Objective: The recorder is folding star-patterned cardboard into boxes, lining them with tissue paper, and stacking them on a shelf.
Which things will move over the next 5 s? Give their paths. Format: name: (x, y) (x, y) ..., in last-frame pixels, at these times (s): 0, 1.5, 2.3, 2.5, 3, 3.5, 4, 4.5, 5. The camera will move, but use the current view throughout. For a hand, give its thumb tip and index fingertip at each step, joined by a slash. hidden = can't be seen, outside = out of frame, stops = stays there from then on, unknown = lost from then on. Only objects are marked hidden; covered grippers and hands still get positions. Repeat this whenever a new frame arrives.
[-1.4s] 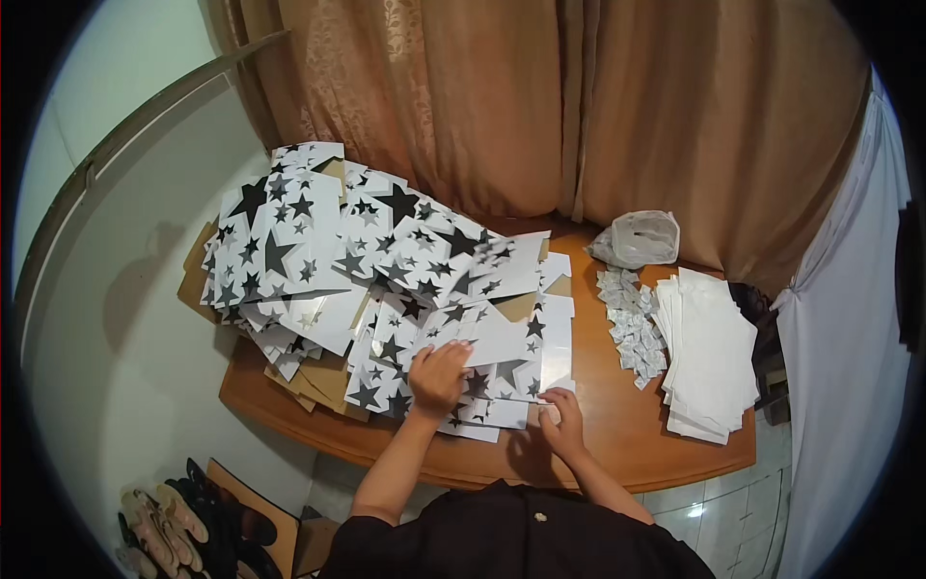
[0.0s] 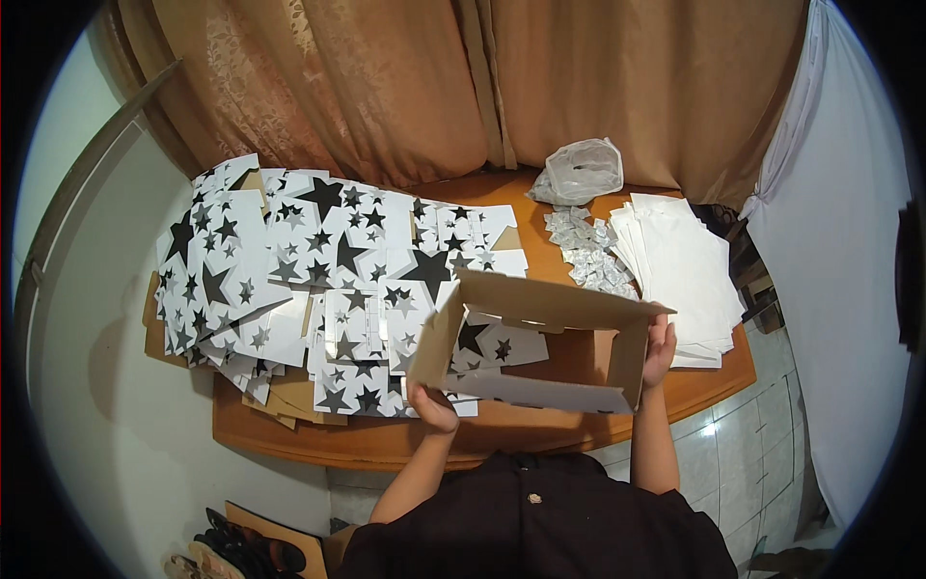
star-patterned cardboard box: (538, 345) (528, 325) (560, 361) (558, 369) (572, 360) (559, 347) (570, 353) stops
left hand: (413, 388)/(418, 358) (411, 315)/(433, 308) (467, 360)/(475, 341) (470, 364)/(476, 345) (492, 363)/(506, 327) (482, 350)/(485, 336) (497, 352)/(497, 328) (504, 359)/(495, 314) (491, 335)/(498, 311)
right hand: (672, 324)/(644, 307) (645, 287)/(631, 288) (658, 337)/(649, 317) (645, 368)/(653, 336) (651, 326)/(655, 302) (615, 400)/(639, 364) (623, 393)/(637, 371) (628, 404)/(667, 366) (653, 365)/(651, 354)

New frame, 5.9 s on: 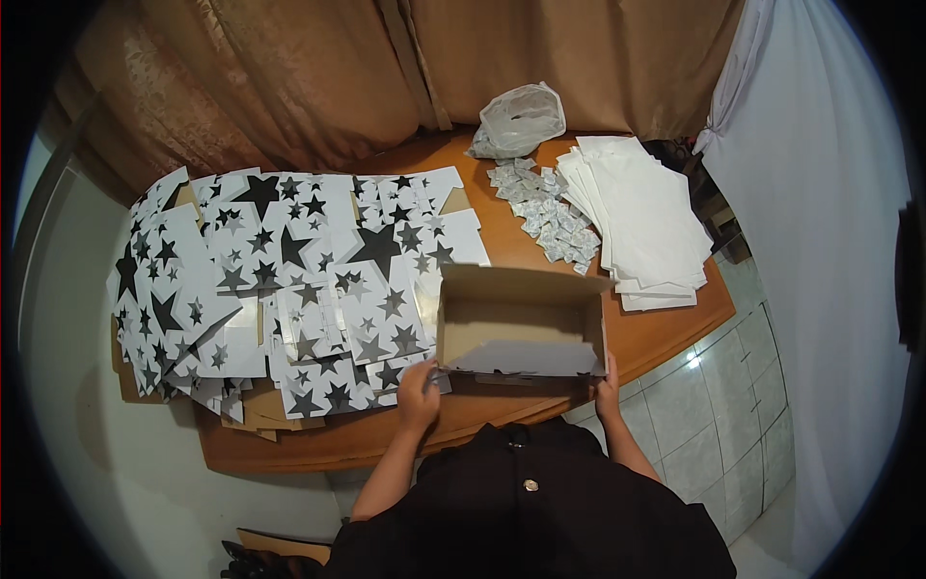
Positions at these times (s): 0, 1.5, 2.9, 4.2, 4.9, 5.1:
star-patterned cardboard box: (521, 327) (528, 349) (521, 354) (520, 338) (522, 333) (506, 317)
left hand: (432, 386)/(432, 365) (511, 344)/(515, 311) (486, 338)/(506, 321) (461, 381)/(454, 368) (487, 384)/(486, 358) (435, 362)/(392, 332)
right hand: (595, 380)/(600, 350) (609, 359)/(610, 354) (579, 349)/(597, 317) (592, 366)/(595, 356) (563, 380)/(564, 356) (592, 352)/(594, 332)

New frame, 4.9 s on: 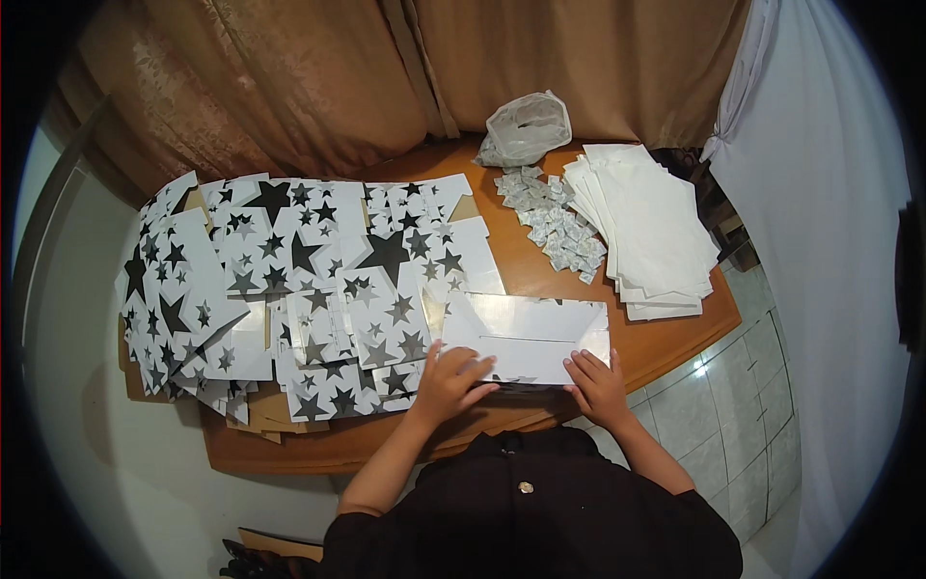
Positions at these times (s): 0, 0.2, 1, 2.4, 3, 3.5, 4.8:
star-patterned cardboard box: (527, 342) (510, 326) (504, 320) (516, 328) (512, 311) (523, 300) (545, 293)
white tissue paper sheet: (651, 221) (651, 221) (651, 221) (651, 221) (651, 221) (665, 228) (707, 270)
left hand: (491, 392)/(490, 366) (439, 370)/(397, 340) (423, 333)/(412, 305) (482, 410)/(481, 391) (552, 385)/(565, 362) (569, 355)/(568, 345) (641, 327)/(628, 331)
right hand: (567, 388)/(568, 365) (595, 362)/(598, 341) (624, 340)/(625, 327) (492, 386)/(472, 367) (584, 348)/(593, 311) (637, 297)/(640, 274) (725, 166)/(730, 148)

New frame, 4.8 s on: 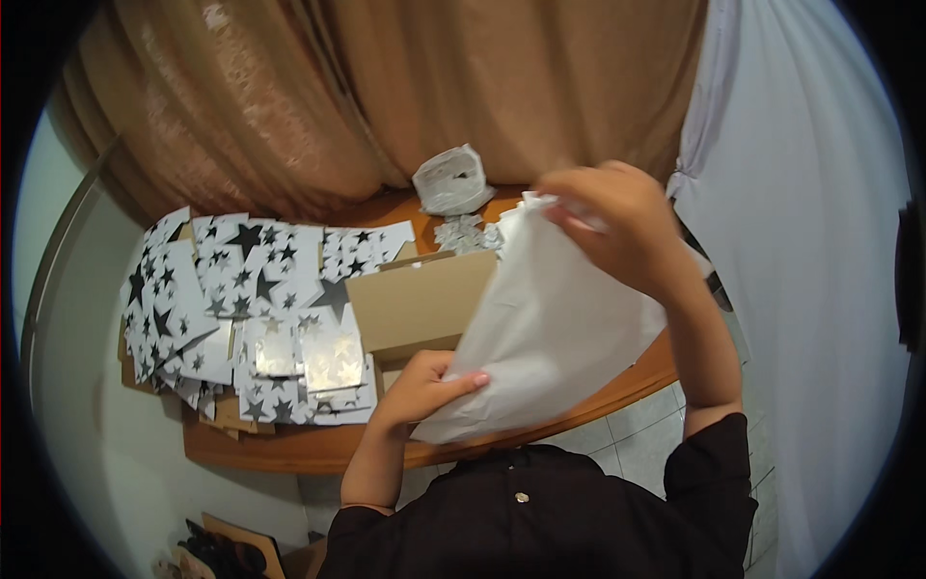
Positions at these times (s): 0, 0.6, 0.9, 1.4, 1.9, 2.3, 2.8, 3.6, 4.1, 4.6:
star-patterned cardboard box: (427, 326) (427, 326) (427, 326) (427, 326) (428, 337) (430, 338) (429, 343) (429, 340) (443, 345) (443, 345)
white tissue paper sheet: (553, 326) (444, 350) (444, 357) (448, 357) (445, 356) (445, 356) (445, 356) (438, 365) (452, 386) (443, 386)
small silica gel packet: hidden hidden hidden hidden hidden (536, 281) (526, 302) hidden hidden hidden
left hand: (487, 377)/(486, 378) (414, 388)/(408, 383) (433, 385)/(440, 373) (456, 391)/(464, 383) (462, 427)/(455, 415) (442, 408)/(442, 407) (448, 407)/(448, 406) (453, 415)/(452, 414) (465, 368)/(461, 380) (449, 433)/(451, 420)
right hand: (560, 213)/(550, 194) (443, 412)/(439, 399) (445, 411)/(448, 402) (493, 346)/(491, 342) (513, 308)/(514, 302) (535, 278)/(535, 282) (528, 289)/(521, 291) (442, 354)/(438, 352) (465, 321)/(466, 317) (466, 400)/(475, 392)

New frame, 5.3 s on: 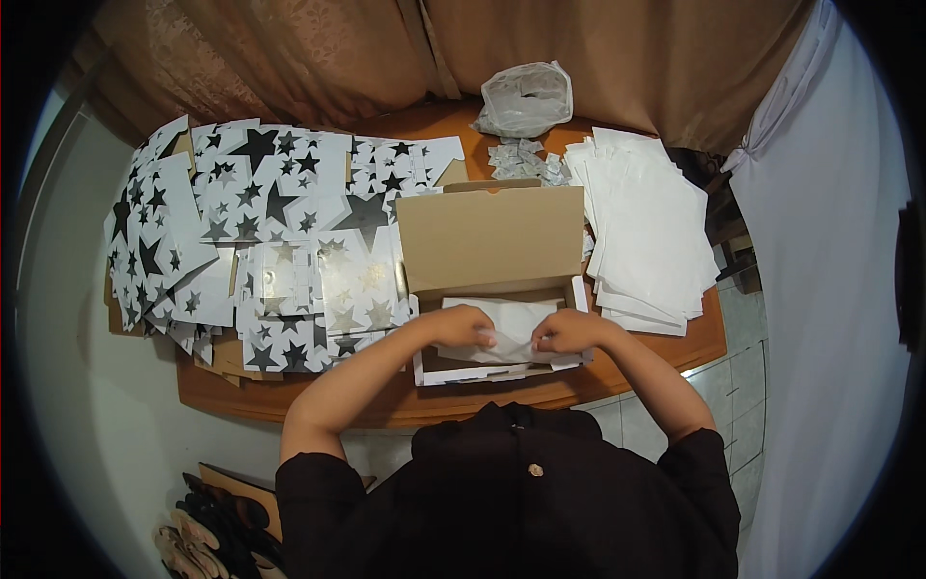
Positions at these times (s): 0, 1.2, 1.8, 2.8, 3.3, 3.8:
star-patterned cardboard box: (495, 287) (495, 287) (504, 291) (512, 304) (515, 299) (517, 299)
left hand: (496, 340)/(488, 337) (447, 331)/(446, 290) (389, 264)/(410, 253) (485, 363)/(465, 343) (495, 363)/(499, 359) (457, 341)/(447, 321)
right hand: (536, 351)/(539, 348) (545, 311)/(545, 282) (602, 243)/(603, 224) (542, 363)/(541, 324) (544, 356)/(540, 324) (545, 347)/(537, 325)

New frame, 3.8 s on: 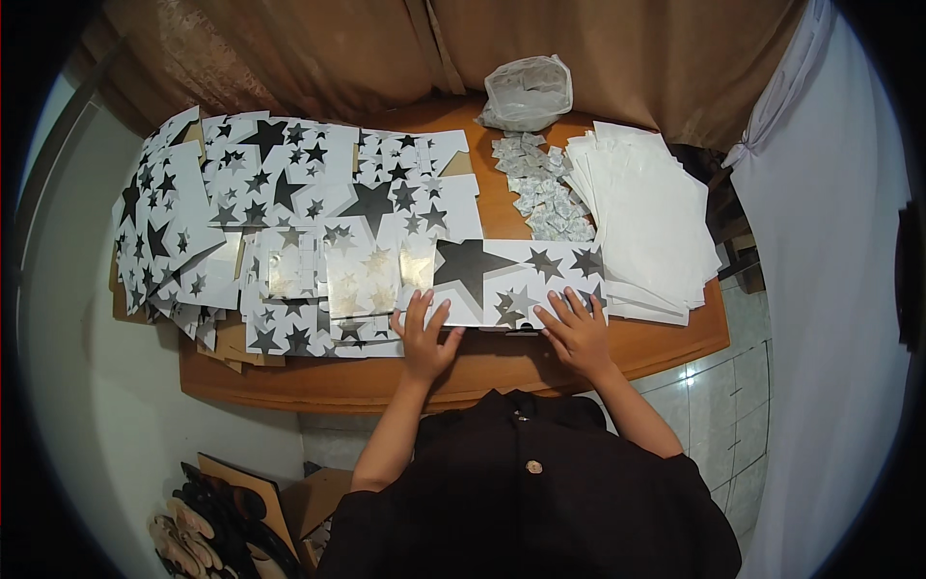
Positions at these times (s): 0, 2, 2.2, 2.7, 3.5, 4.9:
star-patterned cardboard box: (518, 285) (513, 283) (518, 281) (515, 278) (515, 279) (351, 414)
left hand: (458, 326)/(448, 306) (483, 344)/(478, 322) (512, 349)/(511, 315) (515, 346)/(524, 310) (524, 337)/(524, 302) (432, 551)/(376, 547)
right hand: (546, 332)/(538, 310) (542, 339)/(530, 323) (537, 344)/(533, 333) (541, 346)/(533, 337) (539, 328)/(548, 298) (467, 338)/(418, 323)

